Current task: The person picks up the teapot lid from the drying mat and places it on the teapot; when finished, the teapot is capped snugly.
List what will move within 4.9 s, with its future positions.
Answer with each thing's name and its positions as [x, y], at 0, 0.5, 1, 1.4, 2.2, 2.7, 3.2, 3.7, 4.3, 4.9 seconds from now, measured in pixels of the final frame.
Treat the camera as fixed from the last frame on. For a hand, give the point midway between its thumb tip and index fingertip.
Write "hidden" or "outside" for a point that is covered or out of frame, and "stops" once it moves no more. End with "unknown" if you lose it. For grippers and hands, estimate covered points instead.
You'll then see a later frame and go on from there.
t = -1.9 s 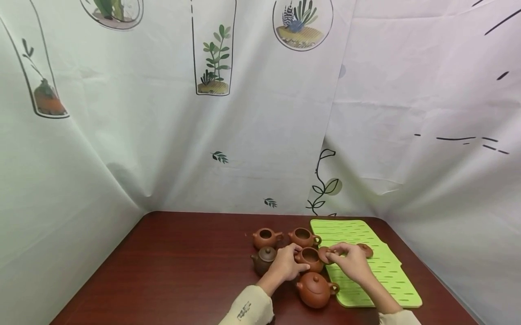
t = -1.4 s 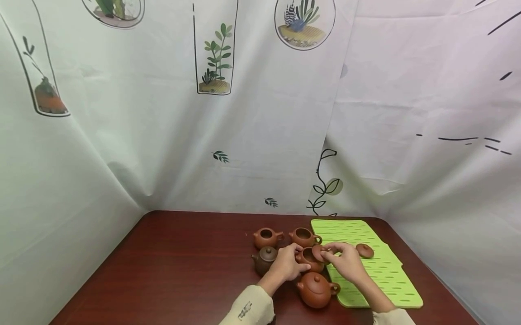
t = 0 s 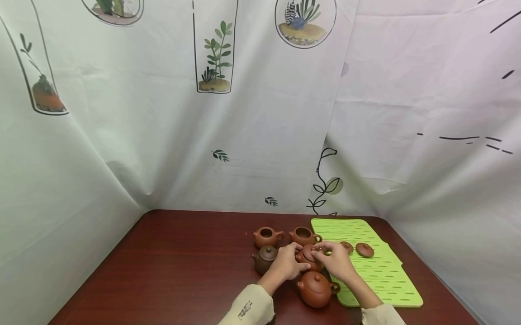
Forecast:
left hand: [305, 262] [305, 262] [305, 262] [303, 258] [277, 239] [257, 234] [255, 235] [255, 236] stops
right hand: [309, 254] [309, 254] [309, 255] [309, 255] [320, 249] [329, 245] [341, 246] stops

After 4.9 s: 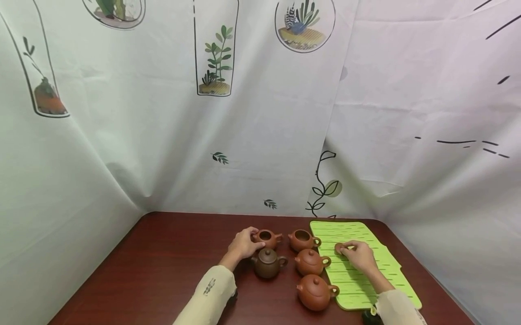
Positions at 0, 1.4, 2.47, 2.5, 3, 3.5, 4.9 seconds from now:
reddish-brown clay teapot lid: [340, 248] [308, 238] [288, 232] [287, 232] [284, 230] [280, 231] [266, 232]
right hand: [341, 251] [305, 240] [286, 235] [285, 235] [281, 233] [276, 234] [263, 233]

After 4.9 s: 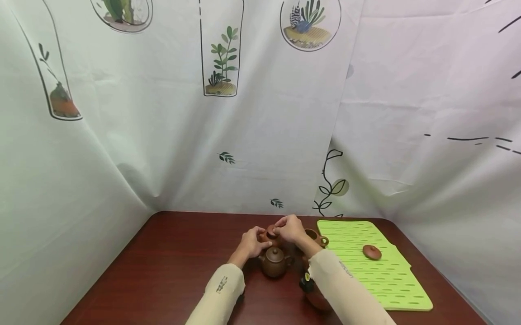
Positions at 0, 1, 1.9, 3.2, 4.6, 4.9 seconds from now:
left hand: [265, 240] [265, 240] [265, 240] [264, 239] [275, 234] [288, 237]
right hand: [270, 232] [269, 236] [269, 236] [286, 234] [331, 233] [338, 238]

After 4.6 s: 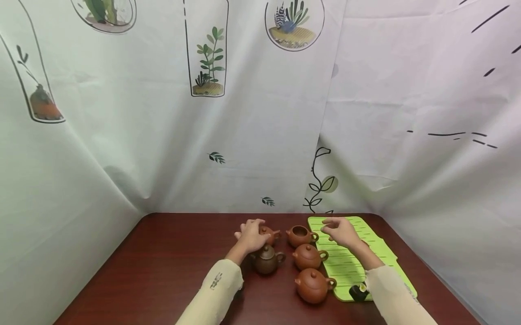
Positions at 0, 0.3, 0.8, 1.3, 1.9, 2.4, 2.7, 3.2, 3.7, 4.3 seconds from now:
left hand: [265, 232] [278, 235] [286, 235] [290, 233] [293, 233] [297, 230] [296, 232] [293, 236] stops
right hand: [320, 229] [327, 234] [343, 238] [355, 241] [359, 240] [361, 241] [362, 242] [361, 245] [360, 247] [355, 247]

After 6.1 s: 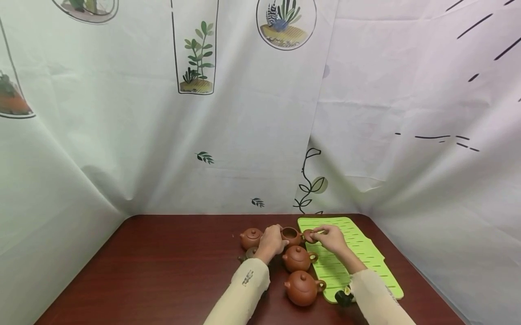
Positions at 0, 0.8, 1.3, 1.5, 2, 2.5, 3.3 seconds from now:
reddish-brown clay teapot lid: [310, 236] [297, 231] [291, 230] stops
right hand: [309, 237] [296, 232] [290, 232] stops

